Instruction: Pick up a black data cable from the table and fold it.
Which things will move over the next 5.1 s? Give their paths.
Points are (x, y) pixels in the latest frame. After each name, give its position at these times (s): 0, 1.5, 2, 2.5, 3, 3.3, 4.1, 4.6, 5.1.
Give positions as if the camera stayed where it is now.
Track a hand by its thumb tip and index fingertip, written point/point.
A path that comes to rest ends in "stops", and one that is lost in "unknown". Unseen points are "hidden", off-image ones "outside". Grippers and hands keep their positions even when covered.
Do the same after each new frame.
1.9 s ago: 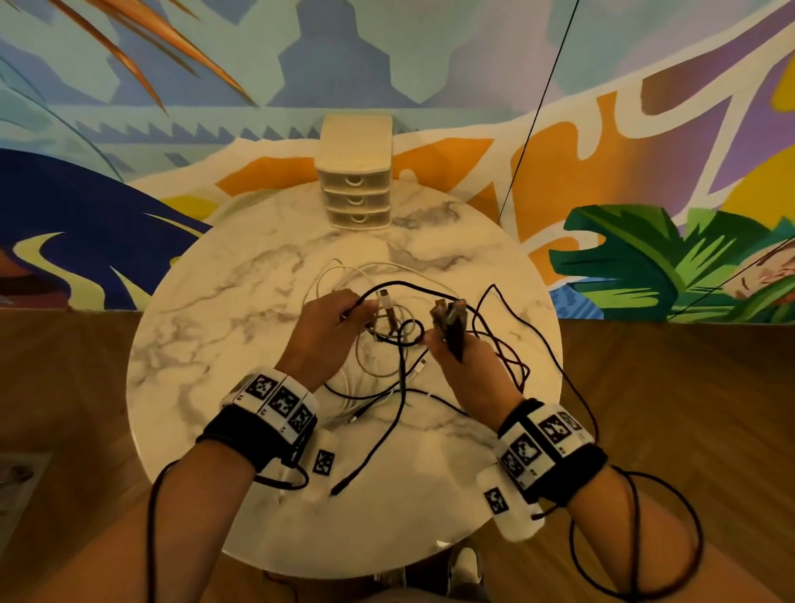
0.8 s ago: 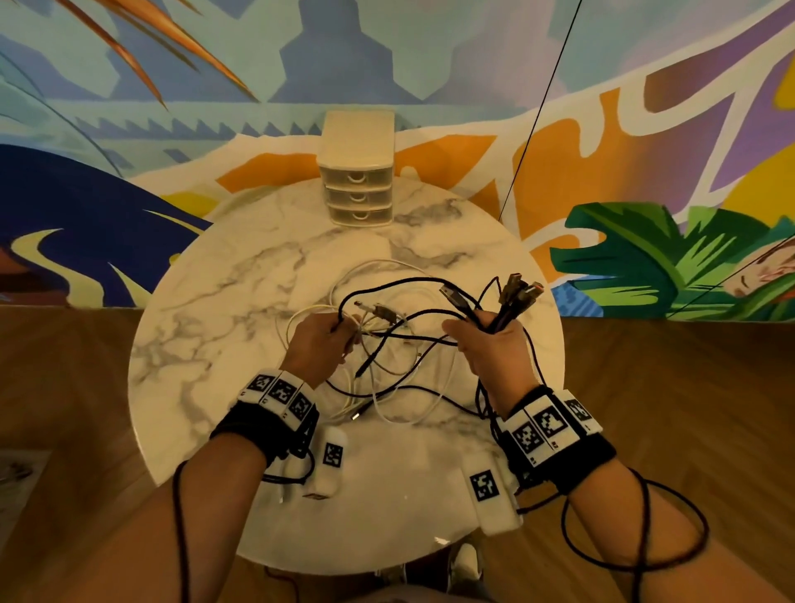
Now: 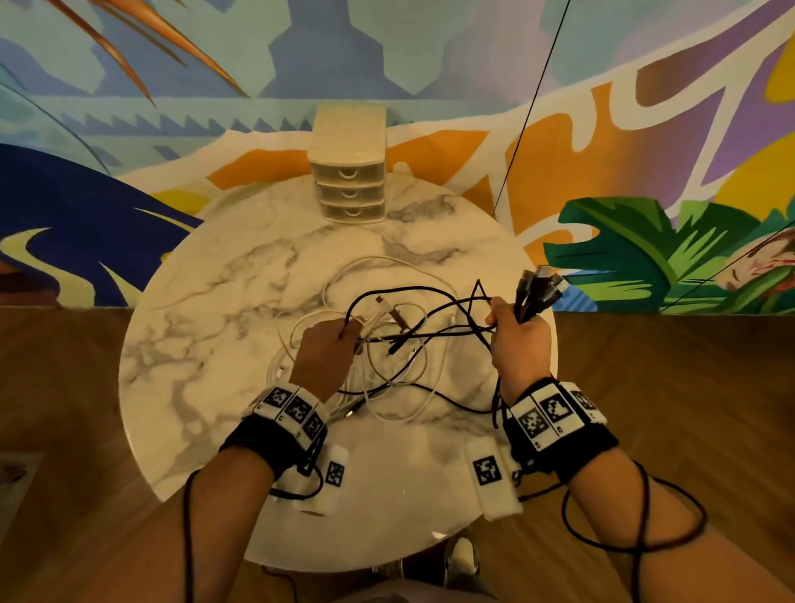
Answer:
bundle of black data cables: (527, 311) (481, 291) (445, 316) (523, 268) (550, 263) (590, 267) (648, 278) (733, 347) outside
left hand: (355, 313)/(359, 348) (376, 325)/(366, 337) (369, 342)/(358, 354) (319, 357)/(315, 363) (347, 339)/(341, 353) (310, 339)/(307, 352) (388, 277)/(387, 303) (513, 373)/(499, 364) (689, 383)/(679, 401)
right hand: (498, 297)/(489, 322) (453, 282)/(434, 310) (419, 305)/(406, 329) (498, 246)/(467, 265) (523, 240)/(487, 266) (571, 240)/(532, 264) (621, 250)/(614, 284) (725, 312)/(725, 359) outside

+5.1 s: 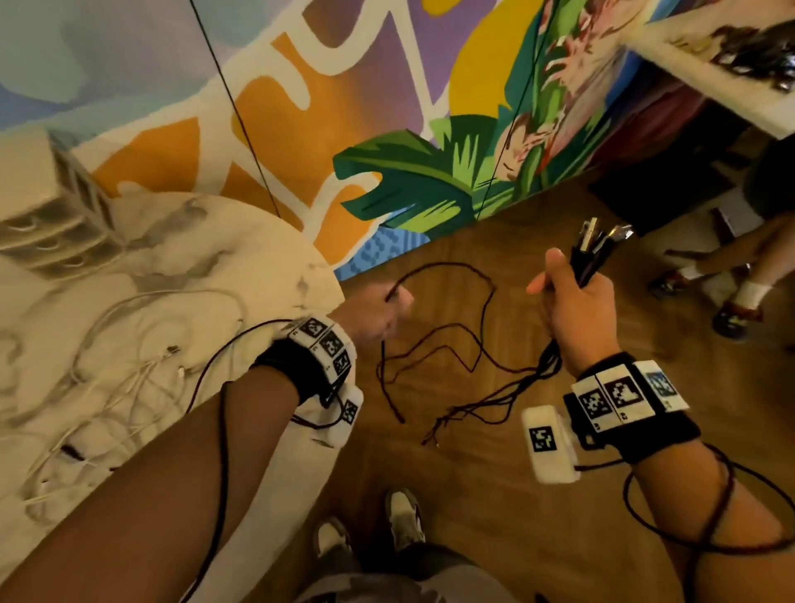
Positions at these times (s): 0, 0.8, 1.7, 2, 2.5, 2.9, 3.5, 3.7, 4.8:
bundle of black data cables: (579, 276) (632, 292) (445, 292) (435, 284) (456, 296) (457, 275) (413, 275) (398, 273) (339, 362)
left hand: (410, 295)/(413, 313) (458, 324)/(453, 295) (508, 198)/(482, 224) (515, 201)/(481, 207) (494, 180)/(463, 220) (467, 298)/(473, 286) (379, 249)/(391, 251) (420, 248)/(425, 226) (213, 453)/(213, 452)
right hand: (554, 246)/(531, 291) (593, 266)/(607, 310) (452, 349)/(466, 363) (471, 358)/(479, 372) (493, 383)/(496, 374) (449, 247)/(422, 256) (374, 279)/(381, 305) (350, 307)/(338, 314) (310, 372)/(333, 380)

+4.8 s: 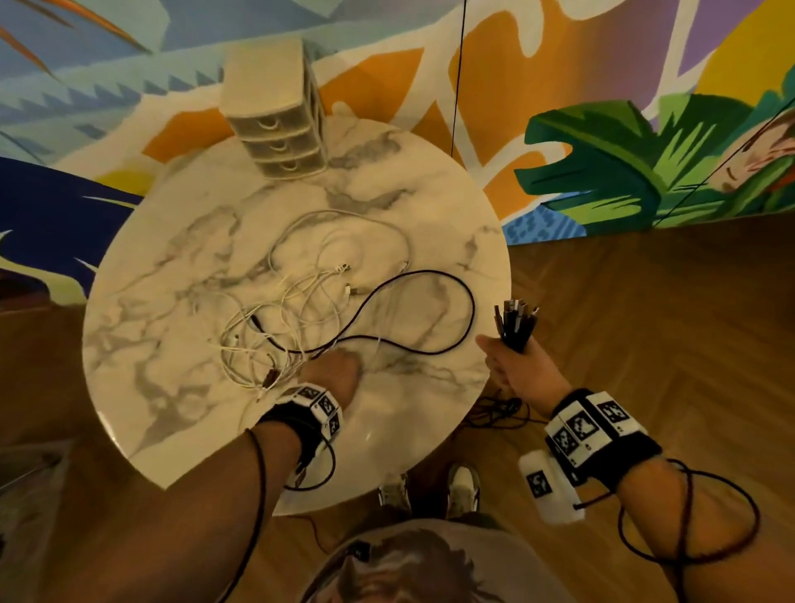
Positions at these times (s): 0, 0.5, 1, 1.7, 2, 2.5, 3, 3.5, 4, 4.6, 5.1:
bundle of black data cables: (514, 338) (471, 330) (427, 364) (451, 351) (468, 346) (470, 344) (538, 316) (551, 318) (429, 300) (482, 269) (554, 246)
white data cable: (292, 329) (444, 366) (409, 350) (429, 372) (431, 392) (427, 389) (420, 354) (397, 357) (388, 297) (363, 275) (398, 260)
left hand: (358, 370)/(355, 367) (419, 406)/(415, 403) (406, 302)/(418, 305) (430, 309)/(432, 306) (455, 328)/(458, 325) (452, 319)/(459, 318) (398, 399)/(395, 390) (331, 355)/(326, 357) (380, 281)/(369, 294) (294, 292)/(290, 265) (295, 297)/(302, 296)
right hand: (479, 337)/(504, 354) (442, 324)/(423, 345) (394, 371)/(406, 401) (414, 350)/(417, 377) (426, 345)/(431, 373) (429, 345)/(425, 374) (533, 267)/(528, 311) (559, 265)/(549, 308) (392, 286)/(385, 322) (447, 250)/(415, 272) (528, 202)/(493, 223)

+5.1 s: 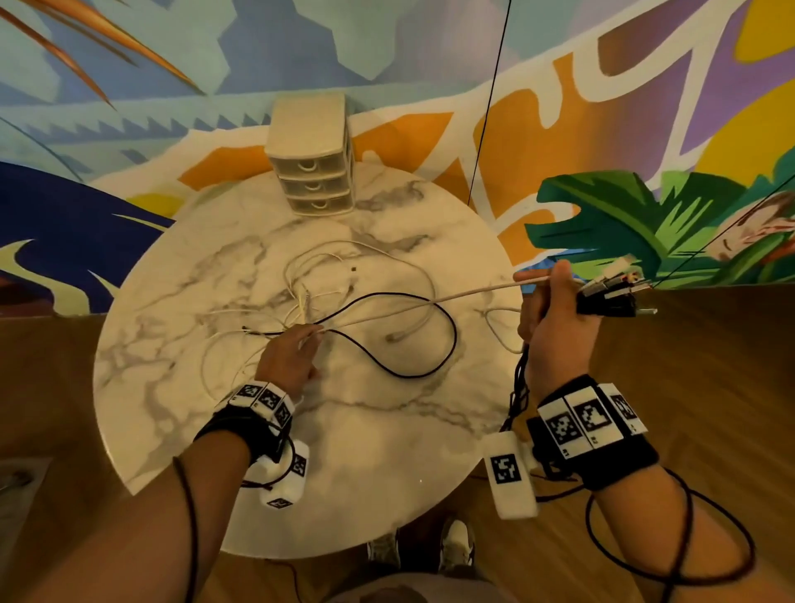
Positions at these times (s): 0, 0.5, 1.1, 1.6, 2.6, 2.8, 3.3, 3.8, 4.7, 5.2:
bundle of black data cables: (584, 305) (443, 322) (446, 346) (474, 352) (501, 355) (517, 353) (523, 331) (579, 345) outside outside
white data cable: (422, 302) (395, 350) (377, 376) (366, 358) (407, 365) (420, 359) (422, 342) (522, 343) outside outside
left hand: (320, 329)/(327, 329) (384, 363)/(393, 353) (334, 383)/(339, 385) (271, 344)/(274, 322) (282, 331)/(294, 331) (238, 310)/(233, 294) (360, 350)/(358, 360) (510, 337)/(503, 348) (774, 497)/outside outside
right hand: (562, 262)/(524, 277) (416, 315)/(400, 342) (415, 345)/(400, 377) (443, 344)/(426, 375) (471, 344)/(455, 373) (483, 341)/(465, 371) (486, 318)/(469, 349) (540, 321)/(527, 362) outside (786, 444)/(749, 430)

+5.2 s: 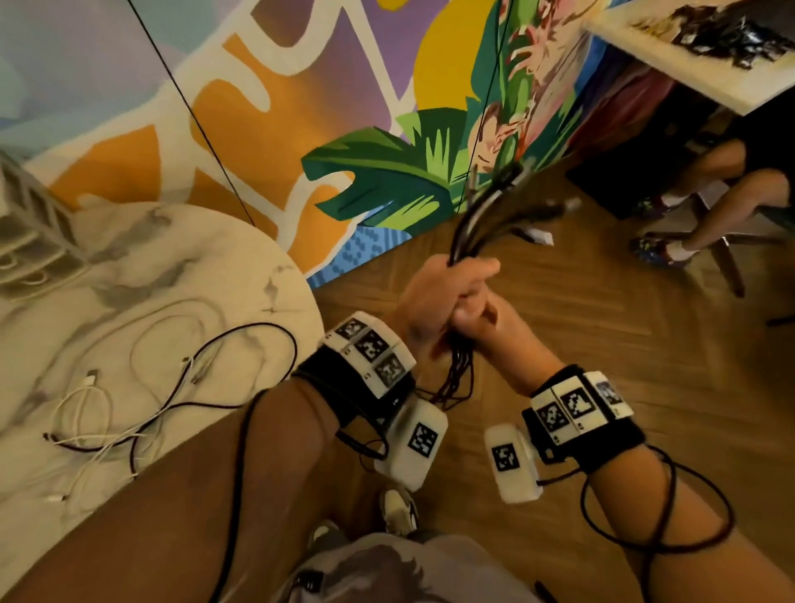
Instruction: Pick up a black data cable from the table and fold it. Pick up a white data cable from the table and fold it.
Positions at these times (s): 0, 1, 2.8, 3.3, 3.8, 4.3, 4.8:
bundle of black data cables: (462, 280) (408, 279) hidden hidden (303, 364) (268, 395) (228, 407)
white data cable: (470, 236) (508, 178) hidden hidden hidden hidden hidden
white cable with brown plugs: (75, 519) (75, 519) (75, 519) (75, 519) (75, 519) (75, 519) (107, 494)
left hand: (494, 267)/(481, 293) (483, 151)/(450, 151) (403, 291)/(393, 256) (330, 318)/(327, 320) (229, 364)/(242, 365) (124, 525)/(134, 499) (159, 519)/(155, 470)
right hand: (440, 313)/(432, 313) (468, 380)/(478, 382) unknown

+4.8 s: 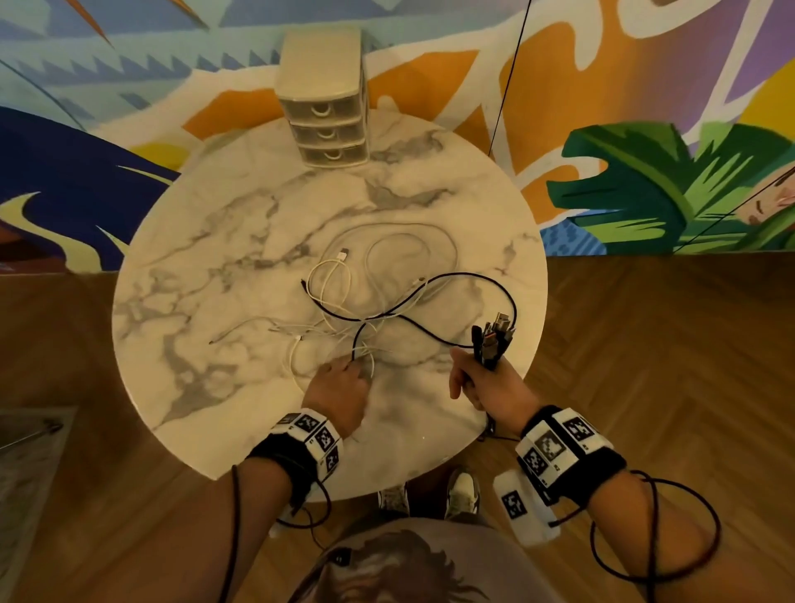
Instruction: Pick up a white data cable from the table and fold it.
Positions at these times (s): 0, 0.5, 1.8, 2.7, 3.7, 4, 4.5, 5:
bundle of black data cables: (489, 351) (466, 350) (519, 298) (581, 279) (505, 285) (544, 312) (532, 283) (602, 282)
white cable with brown plugs: (342, 354) (382, 341) (354, 279) (449, 311) (403, 237) (407, 268) (467, 306) (450, 236)
left hand: (363, 395)/(370, 355) (386, 345)/(386, 345) (255, 225)/(266, 234) (401, 340)/(404, 348) (347, 206)/(357, 201) (252, 223)/(253, 229) (464, 332)/(467, 329) (325, 202)/(328, 221)
right hand: (454, 346)/(453, 382) (428, 340)/(406, 362) (486, 282)/(468, 301) (545, 257)/(530, 279) (469, 282)/(474, 306) (514, 306)/(510, 326) (479, 277)/(490, 309) (566, 261)/(572, 297)

